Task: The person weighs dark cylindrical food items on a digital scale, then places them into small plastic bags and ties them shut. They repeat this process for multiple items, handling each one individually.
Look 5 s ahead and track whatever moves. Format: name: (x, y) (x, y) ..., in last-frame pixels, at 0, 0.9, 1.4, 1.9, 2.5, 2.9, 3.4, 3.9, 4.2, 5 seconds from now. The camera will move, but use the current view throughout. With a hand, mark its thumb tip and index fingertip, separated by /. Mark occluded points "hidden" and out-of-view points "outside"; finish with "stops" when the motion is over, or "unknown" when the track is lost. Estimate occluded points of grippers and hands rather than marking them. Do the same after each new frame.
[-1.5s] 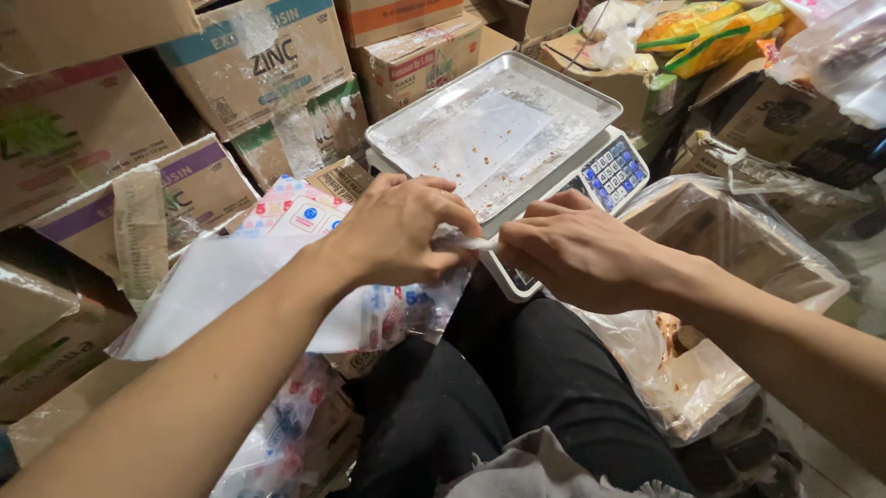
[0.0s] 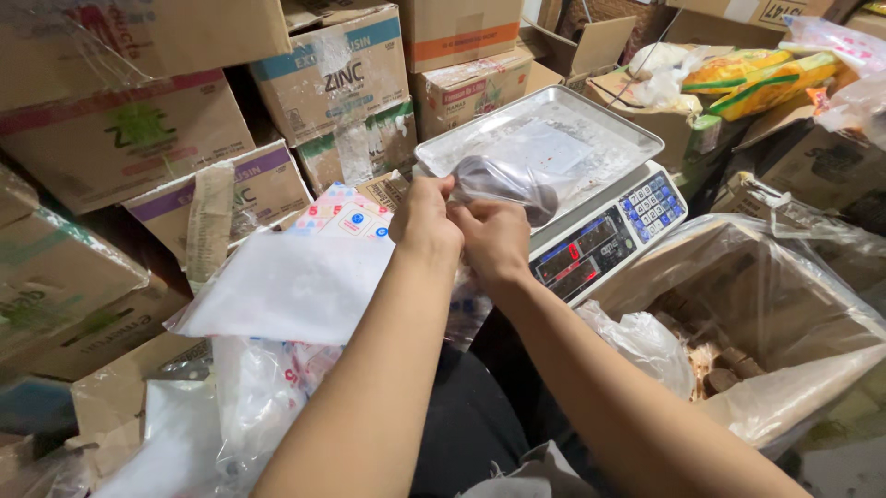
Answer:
small clear bag of brown pieces: (505, 190) (446, 222) (416, 267) (423, 254) (421, 257) (421, 262) (421, 248) (422, 261) (427, 281) (442, 298)
left hand: (444, 172)/(440, 177) (437, 144)/(443, 135) (417, 227)/(415, 222) (412, 289)/(404, 244) (425, 284)/(401, 243) (417, 235)/(411, 219) (402, 202)/(399, 198) (375, 195)/(377, 197) (387, 208)/(390, 208) (461, 240)/(470, 242)
right hand: (453, 206)/(453, 219) (450, 162)/(453, 167) (448, 247)/(438, 215) (438, 239)/(438, 234) (438, 248)/(428, 247) (431, 236)/(439, 235) (443, 200)/(446, 206) (445, 210)/(450, 231) (443, 216)/(437, 218) (445, 189)/(440, 141)

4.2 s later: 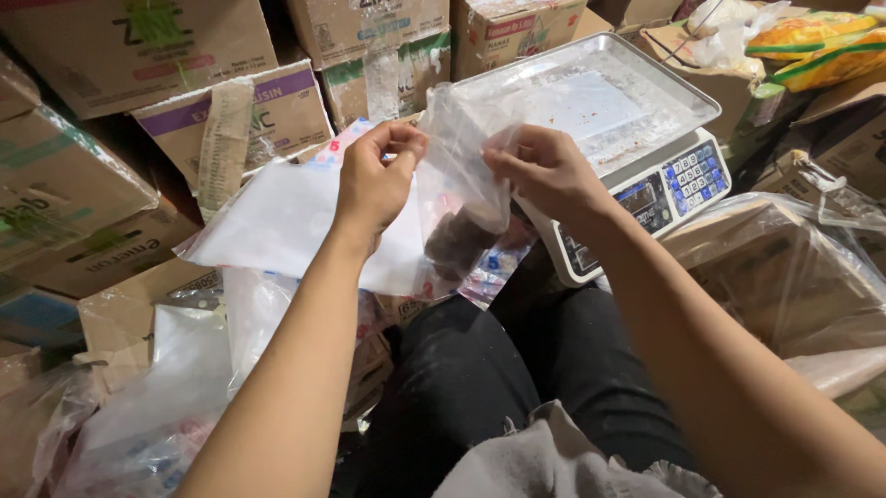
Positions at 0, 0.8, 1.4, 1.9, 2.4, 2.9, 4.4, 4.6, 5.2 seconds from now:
small clear bag of brown pieces: (458, 228) (466, 249) (466, 245) (499, 210) (608, 140) (525, 123) (441, 203) (448, 217) (457, 214)
left hand: (424, 143)/(425, 144) (495, 189)/(502, 193) (493, 200)/(500, 197) (475, 204)/(489, 186) (610, 36)/(614, 48) (460, 47)/(478, 51) (453, 148)/(469, 138) (474, 169)/(475, 150) (443, 203)/(451, 181)
right hand: (487, 158)/(478, 159) (495, 125)/(497, 68) (511, 241)/(463, 168) (537, 209)/(545, 202) (600, 97)/(554, 100) (492, 125)/(484, 96) (482, 134)/(469, 149) (492, 140)/(476, 149) (442, 198)/(454, 188)

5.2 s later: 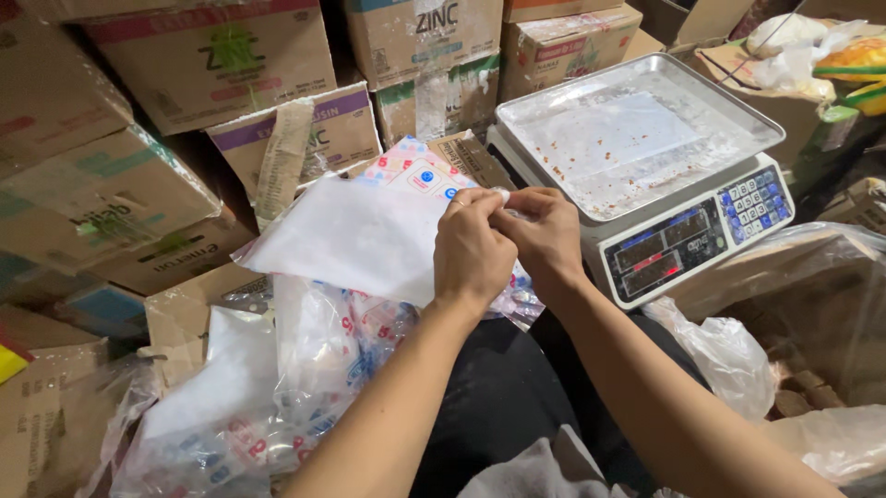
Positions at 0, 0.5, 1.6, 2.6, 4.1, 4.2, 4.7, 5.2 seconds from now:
small clear bag of brown pieces: (504, 228) (481, 266) (497, 265) (506, 267) (507, 271) (513, 268) (526, 255) (518, 262)
left hand: (491, 217)/(499, 196) (478, 207)/(449, 190) (488, 215)/(453, 197) (521, 235)/(506, 226) (513, 198)/(502, 206) (517, 199)/(506, 204) (519, 226)/(534, 186) (527, 234)/(534, 219)
right hand: (489, 212)/(501, 203) (486, 221)/(493, 210) (504, 227)/(533, 195) (532, 224)/(561, 193) (520, 237)/(525, 229) (528, 233)/(527, 224) (530, 210)/(545, 223) (534, 222)/(540, 229)

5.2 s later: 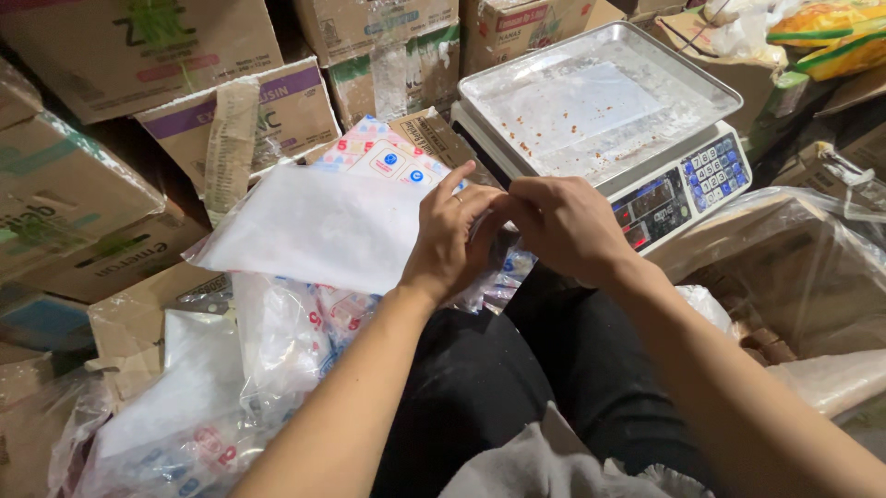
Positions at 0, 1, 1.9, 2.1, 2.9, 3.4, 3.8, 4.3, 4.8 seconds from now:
small clear bag of brown pieces: (493, 246) (566, 255) outside outside outside outside outside hidden hidden
left hand: (501, 216)/(508, 200) (552, 205)/(556, 188) outside outside outside outside outside (828, 367)/(821, 351) (771, 301)/(769, 285)
right hand: (508, 203)/(514, 210) (574, 189)/(583, 204) (868, 415)/outside (883, 476)/outside outside outside/(793, 493) outside/(814, 494) outside (803, 325)/(829, 308)

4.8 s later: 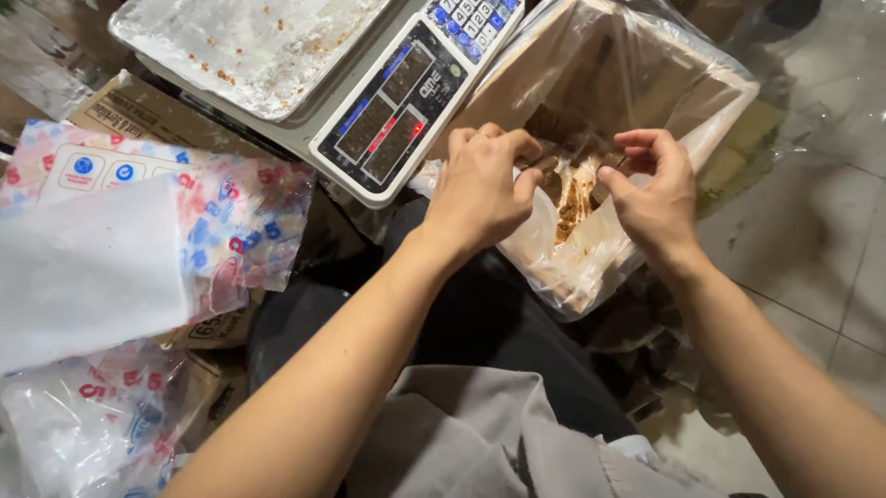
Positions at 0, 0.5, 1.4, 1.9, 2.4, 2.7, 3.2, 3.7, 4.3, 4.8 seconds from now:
stack of brown sugar discs: hidden hidden hidden hidden hidden hidden (539, 119) (566, 148) (457, 39) (216, 17)
left hand: (536, 176)/(534, 155) (535, 128)/(531, 111) (524, 138)/(509, 100) (507, 109)/(497, 76) (503, 111)/(496, 82) (500, 107)/(492, 74) (518, 116)/(503, 96) (531, 117)/(516, 107) (424, 17)/(413, 3) (219, 43)/(195, 14)
right hand: (604, 171)/(622, 141) (562, 147)/(586, 119) (532, 111)/(586, 94) (534, 98)/(579, 93) (534, 99)/(570, 85) (538, 106)/(581, 91) (541, 116)/(586, 99) (577, 125)/(582, 126) (483, 4)/(475, 11) (236, 31)/outside

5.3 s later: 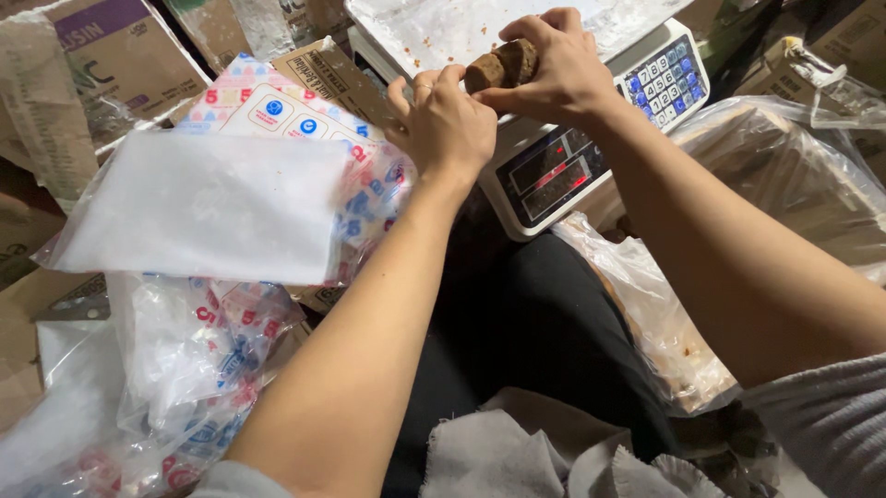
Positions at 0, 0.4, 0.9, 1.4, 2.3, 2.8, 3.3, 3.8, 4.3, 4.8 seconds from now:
stack of brown sugar discs: (501, 68) (525, 63) stops
single brown sugar disc: hidden hidden hidden hidden (639, 216) (673, 227) (680, 91) (581, 38) stops
left hand: (472, 102)/(460, 73) (466, 108)/(460, 70) (472, 87)/(456, 39) (645, 143)/(664, 94) (643, 273)/(628, 275) (655, 271)/(636, 262) (638, 203)/(650, 182) (628, 192)/(637, 178) (627, 196)/(633, 185) (628, 200)/(632, 185)
right hand: (485, 104)/(509, 31) (566, 39)/(579, 12) (665, 135)/(670, 120) (702, 235)/(696, 235) (629, 243)/(623, 218) (642, 240)/(661, 223) (672, 112)/(702, 98) (582, 45)/(605, 30) (627, 43)/(639, 43) (636, 46)/(656, 48)

